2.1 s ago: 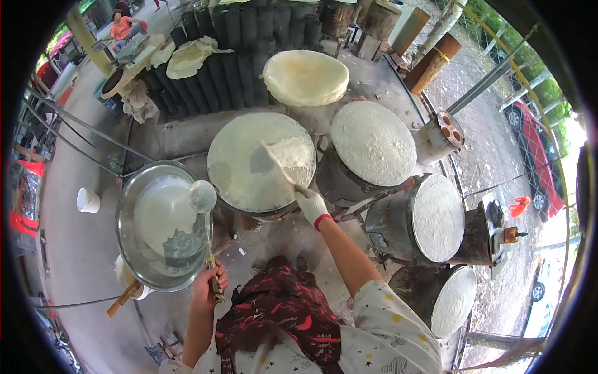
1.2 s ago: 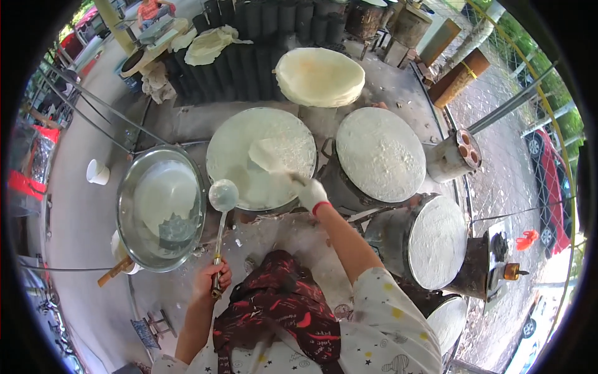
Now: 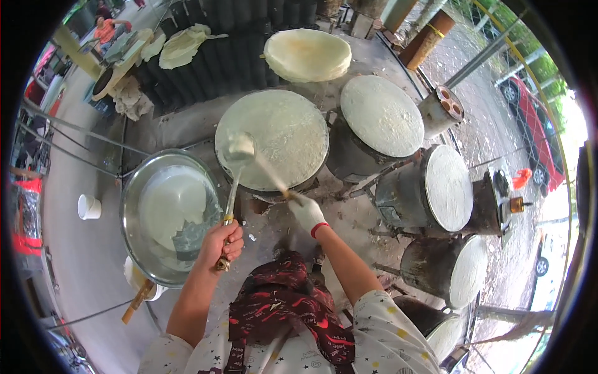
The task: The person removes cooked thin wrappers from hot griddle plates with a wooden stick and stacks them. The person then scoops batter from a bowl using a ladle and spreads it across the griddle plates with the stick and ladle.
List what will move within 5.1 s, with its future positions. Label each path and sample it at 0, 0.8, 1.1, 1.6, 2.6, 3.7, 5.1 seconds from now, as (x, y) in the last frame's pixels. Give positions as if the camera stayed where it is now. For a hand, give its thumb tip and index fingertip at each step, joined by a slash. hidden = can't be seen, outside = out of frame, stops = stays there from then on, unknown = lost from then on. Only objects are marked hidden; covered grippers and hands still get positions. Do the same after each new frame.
metal ladle with yellow handle: (232, 198) (402, 296) (422, 325) (431, 327) (427, 337) (415, 349) (428, 329)
long flat wooden stick: (278, 184) (401, 366) (416, 373) (429, 372) outside outside outside
thin round cooked wrapper: (446, 338) (446, 338) (446, 338) (437, 348) outside outside outside
left hand: (235, 222)/(232, 233) (383, 305)/(381, 306) (408, 332)/(407, 333) (420, 333)/(420, 334) (421, 336)/(421, 336) (408, 348)/(407, 348) (416, 335)/(415, 337)
right hand: (299, 200)/(298, 192) (400, 361)/(399, 359) (415, 372)/(415, 371) (428, 369)/(426, 369) outside outside outside

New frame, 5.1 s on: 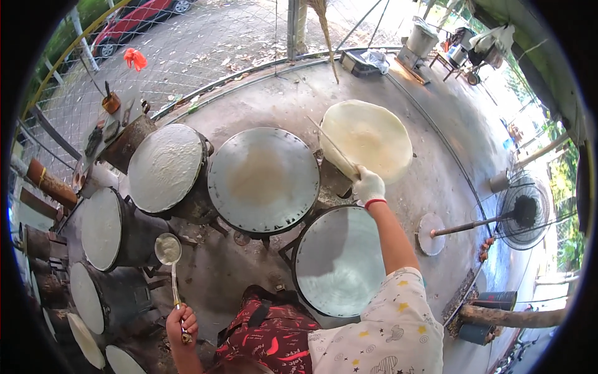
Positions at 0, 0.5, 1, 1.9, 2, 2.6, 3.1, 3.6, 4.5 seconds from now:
metal ladle with yellow handle: (175, 285) outside outside outside outside hidden hidden outside (363, 280)
long flat wooden stick: (348, 161) (181, 307) outside outside outside hidden outside (237, 372) (380, 302)
left hand: (179, 308)/(181, 308) outside outside outside outside unknown
right hand: (351, 176)/(353, 170) (198, 314)/(188, 306) outside outside outside unknown

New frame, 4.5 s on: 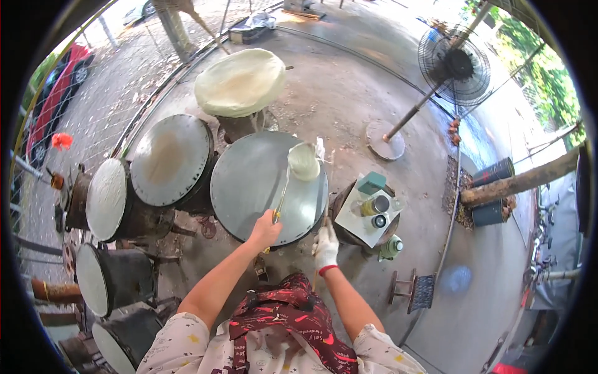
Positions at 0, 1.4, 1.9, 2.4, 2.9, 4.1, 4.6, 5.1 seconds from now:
metal ladle with yellow handle: (283, 194) (220, 179) (203, 203) (191, 194) (170, 241) (188, 284) (171, 298) (154, 310)
long flat wooden stick: (325, 213) (278, 190) (292, 188) (263, 186) (271, 197) (305, 187) (265, 256) (239, 251)
left hand: (280, 224)/(276, 218) (193, 208)/(200, 190) (182, 238)/(183, 222) (196, 237)/(202, 233) (189, 266)/(190, 261) (204, 307)/(205, 301) (180, 320)/(181, 315) (162, 333)/(163, 329)
right hand: (325, 230)/(328, 221) (287, 206)/(288, 200) (295, 203)/(295, 198) (283, 196)/(281, 194) (291, 198)/(286, 199) (305, 197)/(306, 202) (268, 262)/(266, 261) (237, 258)/(240, 256)

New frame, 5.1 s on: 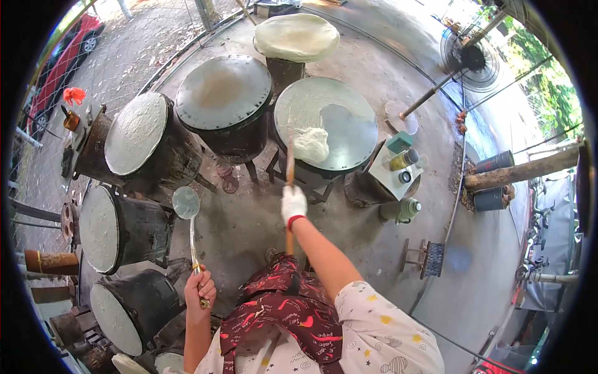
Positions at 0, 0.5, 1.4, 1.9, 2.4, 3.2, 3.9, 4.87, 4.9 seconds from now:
metal ladle with yellow handle: (192, 243) (213, 235) (325, 214) (315, 207) (296, 204) (320, 194) (322, 167) (249, 91) (243, 82)
long flat wooden stick: (291, 182) (330, 182) (367, 170) (372, 146) (354, 151) (359, 127) (366, 169) (325, 128) (317, 121)
left hand: (199, 274)/(201, 268) (222, 271)/(224, 262) (336, 248)/(335, 240) (325, 240)/(323, 231) (309, 234)/(306, 225) (328, 225)/(328, 219) (338, 189)/(333, 188) (263, 128)/(260, 124) (255, 118)/(252, 114)
right hand: (290, 188)/(289, 189) (326, 189)/(320, 193) (375, 179)/(371, 179) (375, 155)/(374, 153) (363, 161)/(362, 155) (362, 136)/(358, 133) (369, 178)/(363, 179) (331, 139)/(328, 133) (323, 133)/(321, 128)

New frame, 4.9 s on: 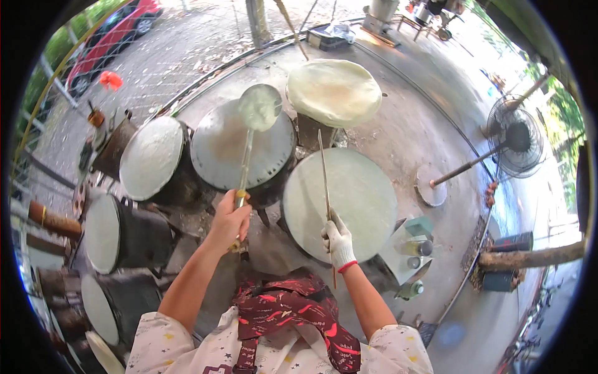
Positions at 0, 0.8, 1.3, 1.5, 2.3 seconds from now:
metal ladle with yellow handle: (246, 164) (237, 126) (212, 127) (211, 127) (174, 142)
long flat wooden stick: (328, 208) (277, 174) (253, 149) (264, 153) (239, 150)
left hand: (251, 212)/(250, 204) (215, 149)/(220, 142) (191, 150)/(199, 134) (183, 150)/(192, 135) (161, 171)/(162, 158)
right hand: (330, 225)/(331, 215) (269, 179)/(277, 174) (255, 157)/(257, 154) (261, 158)/(265, 155) (246, 158)/(246, 157)

